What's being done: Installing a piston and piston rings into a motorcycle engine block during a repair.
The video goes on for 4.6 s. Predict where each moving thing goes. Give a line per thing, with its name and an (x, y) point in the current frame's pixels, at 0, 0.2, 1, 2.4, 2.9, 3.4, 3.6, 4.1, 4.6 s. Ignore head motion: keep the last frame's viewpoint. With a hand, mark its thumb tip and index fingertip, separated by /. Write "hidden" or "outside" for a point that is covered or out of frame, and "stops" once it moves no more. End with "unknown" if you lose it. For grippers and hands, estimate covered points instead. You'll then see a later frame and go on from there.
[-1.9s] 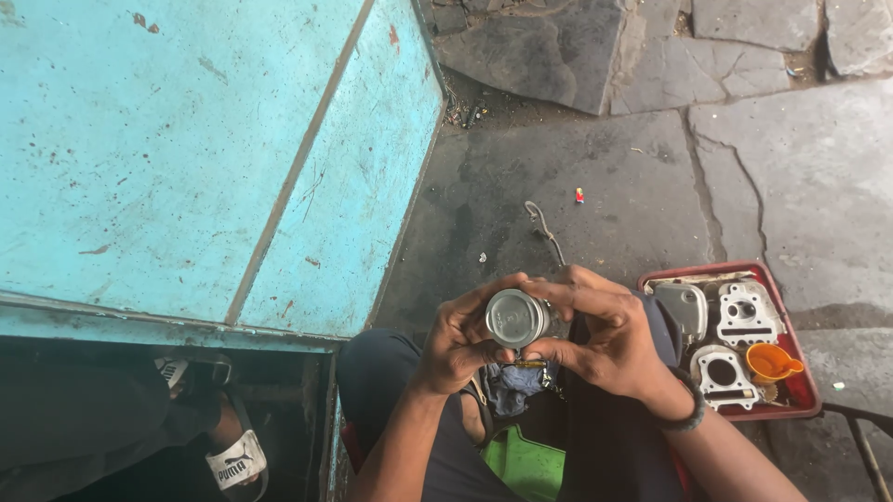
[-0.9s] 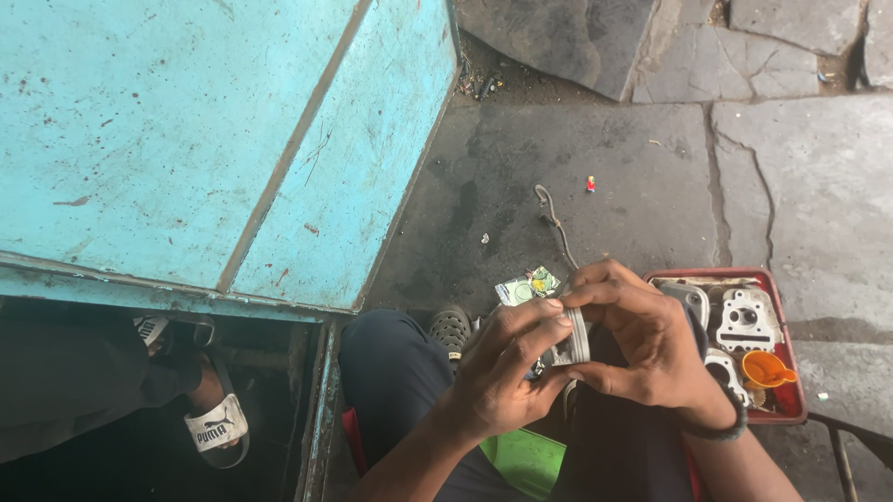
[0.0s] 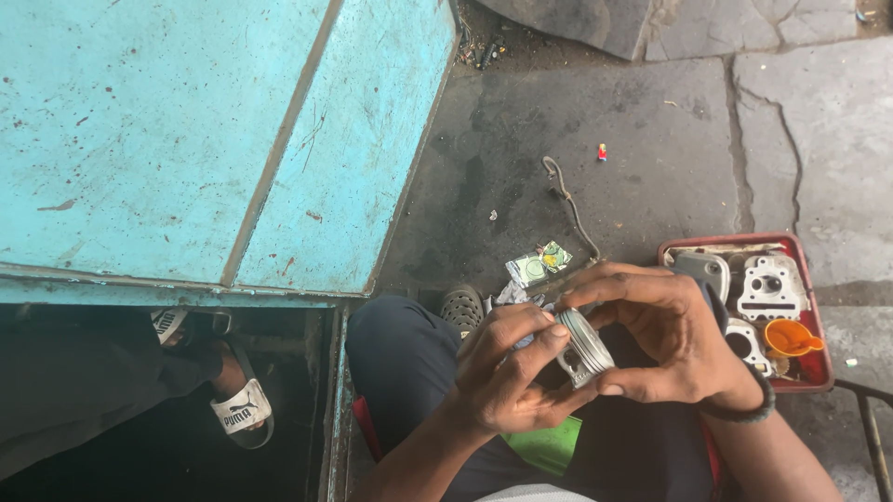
silver engine piston: (580, 347) (580, 347) (587, 327) (508, 273) (503, 276) (502, 273) (501, 267) (514, 265) (541, 278)
thin steel oil ring: hidden hidden hidden hidden hidden hidden hidden (643, 235) (539, 272)
left hand: (606, 388)/(563, 336) (607, 386)/(560, 336) (596, 389)/(549, 261) (507, 308)/(494, 253) (504, 311)/(491, 254) (503, 310)/(489, 251) (501, 302)/(487, 251) (512, 303)/(501, 242) (534, 317)/(528, 251)
right hand: (603, 389)/(566, 305) (605, 386)/(567, 304) (628, 366)/(593, 271) (543, 262)/(545, 266) (546, 265)/(548, 263) (545, 260)/(545, 261) (551, 245)/(549, 246) (686, 206)/(671, 209) (562, 298)/(559, 257)

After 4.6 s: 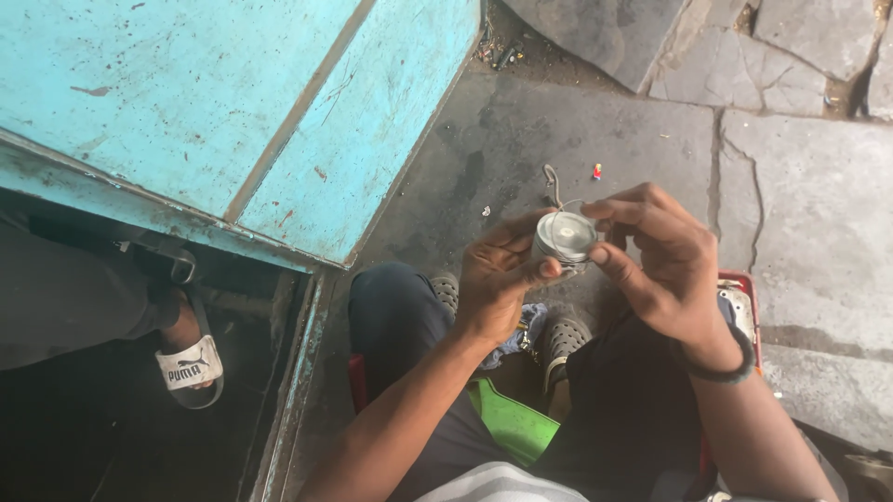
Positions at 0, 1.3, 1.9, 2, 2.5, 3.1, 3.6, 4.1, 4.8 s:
silver engine piston: (564, 238) (561, 233) (555, 242) (553, 241) (550, 252) (570, 263) (586, 307) (587, 313) (581, 300)
thin steel oil ring: (572, 224) (564, 227) (556, 239) (556, 239) (554, 251) (575, 262) (592, 301) (593, 308) (586, 296)
left hand: (555, 270)/(553, 216) (543, 259)/(551, 210) (538, 268)/(546, 215) (535, 269)/(545, 217) (527, 276)/(541, 222) (543, 281)/(560, 228) (551, 311)/(582, 266) (554, 303)/(584, 281) (556, 281)/(572, 270)
right hand: (590, 250)/(592, 214) (579, 256)/(578, 208) (572, 269)/(576, 214) (573, 269)/(582, 220) (583, 275)/(583, 258) (596, 270)/(610, 265) (617, 309)/(634, 294) (617, 313)/(630, 306) (606, 300)/(619, 300)

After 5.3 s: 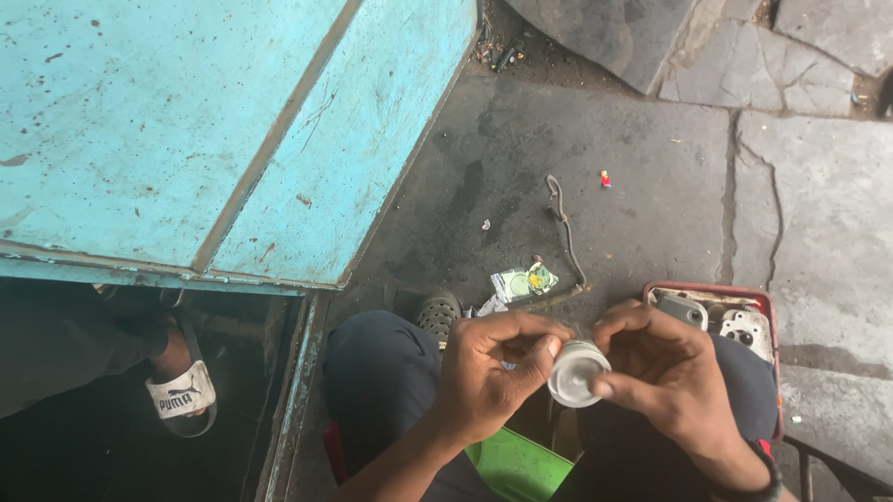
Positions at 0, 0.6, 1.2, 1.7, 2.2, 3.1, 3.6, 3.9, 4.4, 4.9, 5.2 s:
silver engine piston: (578, 374) (581, 372) (585, 358) (571, 335) (570, 330) (576, 333) (588, 341) (590, 345) (591, 351) stops
left hand: (554, 346)/(566, 338) (564, 363)/(569, 353) (587, 394)/(577, 335) (579, 386)/(552, 301) (567, 379)/(519, 322) (573, 379)/(518, 349) (579, 381)/(518, 353) (578, 391)/(517, 353) stops
right hand: (600, 387)/(601, 343) (603, 387)/(602, 349) (607, 367)/(608, 335) (594, 366)/(591, 313) (596, 362)/(592, 318) (599, 372)/(598, 305) (586, 386)/(602, 304) (595, 384)/(614, 290) (597, 389)/(616, 283) (607, 392)/(612, 280) (612, 393)/(610, 280)

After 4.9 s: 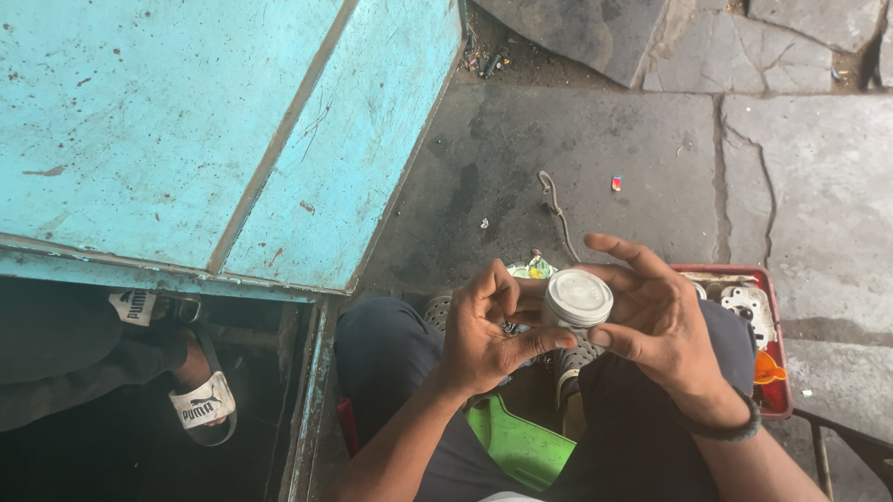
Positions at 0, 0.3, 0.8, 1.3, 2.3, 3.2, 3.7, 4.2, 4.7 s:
silver engine piston: (576, 301) (577, 302) (576, 300) (574, 303) (586, 319) (578, 316) stops
left hand: (563, 337)/(510, 311) (564, 338)/(515, 310) (562, 335)/(510, 311) (590, 342)/(531, 346) (572, 344)/(554, 297) (560, 330)/(547, 289) (548, 319)/(545, 290) (555, 331)/(548, 291) (547, 322)/(545, 290)
right hand: (591, 335)/(592, 239) (596, 336)/(590, 239) (590, 337)/(593, 239) (586, 354)/(588, 263) (600, 350)/(586, 277) (593, 348)/(579, 272) (595, 350)/(581, 260) (595, 350)/(585, 255) (595, 349)/(586, 252)

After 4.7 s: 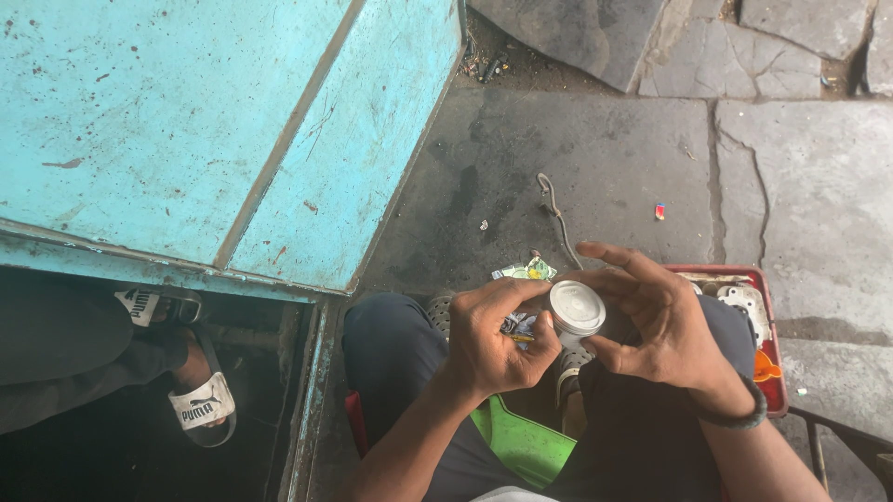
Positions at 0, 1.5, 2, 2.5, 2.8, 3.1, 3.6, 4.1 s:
silver engine piston: (575, 311) (553, 263) (512, 260) (473, 262) (473, 252) (468, 253) (478, 258) (500, 276)
metal piston ring: hidden hidden hidden hidden hidden (584, 205) (609, 322) (557, 379)
left hand: (547, 316)/(544, 284) (567, 300)/(530, 229) (514, 292)/(494, 232) (476, 293)/(454, 240) (476, 285)/(454, 231) (473, 284)/(451, 230) (479, 289)/(462, 234) (500, 309)/(486, 248)
right hand: (594, 343)/(585, 247) (563, 299)/(601, 209) (565, 241)/(560, 239) (514, 289)/(520, 283) (522, 273)/(517, 272) (601, 222)/(599, 221) (625, 356)/(629, 353) (588, 359)/(591, 364)

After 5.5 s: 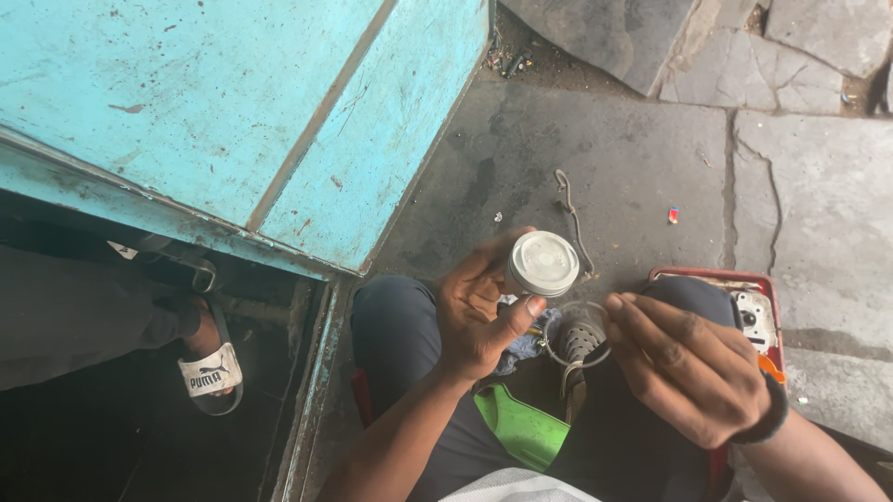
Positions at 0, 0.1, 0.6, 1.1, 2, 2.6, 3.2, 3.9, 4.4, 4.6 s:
silver engine piston: (541, 266) (544, 269) (535, 252) (527, 241) (524, 259) (520, 242) (524, 251) (531, 244) stops
metal piston ring: hidden hidden hidden hidden hidden hidden (605, 294) (631, 256) (636, 336) (606, 260)
left hand: (536, 301)/(529, 233) (539, 305)/(532, 237) (533, 287)/(520, 229) (527, 273)/(511, 217) (524, 285)/(509, 234) (516, 272)/(505, 212) (522, 285)/(510, 222) (543, 284)/(514, 221) (552, 285)/(505, 228) (566, 276)/(510, 231)
right hand: (618, 328)/(617, 325) (616, 317)/(616, 316) (629, 202)/(622, 199) (531, 288)/(528, 280) (536, 263)/(547, 264) (664, 234)/(670, 237) (638, 286)/(646, 282) (673, 263)/(682, 235) (691, 315)/(688, 306) (645, 264)/(636, 250)

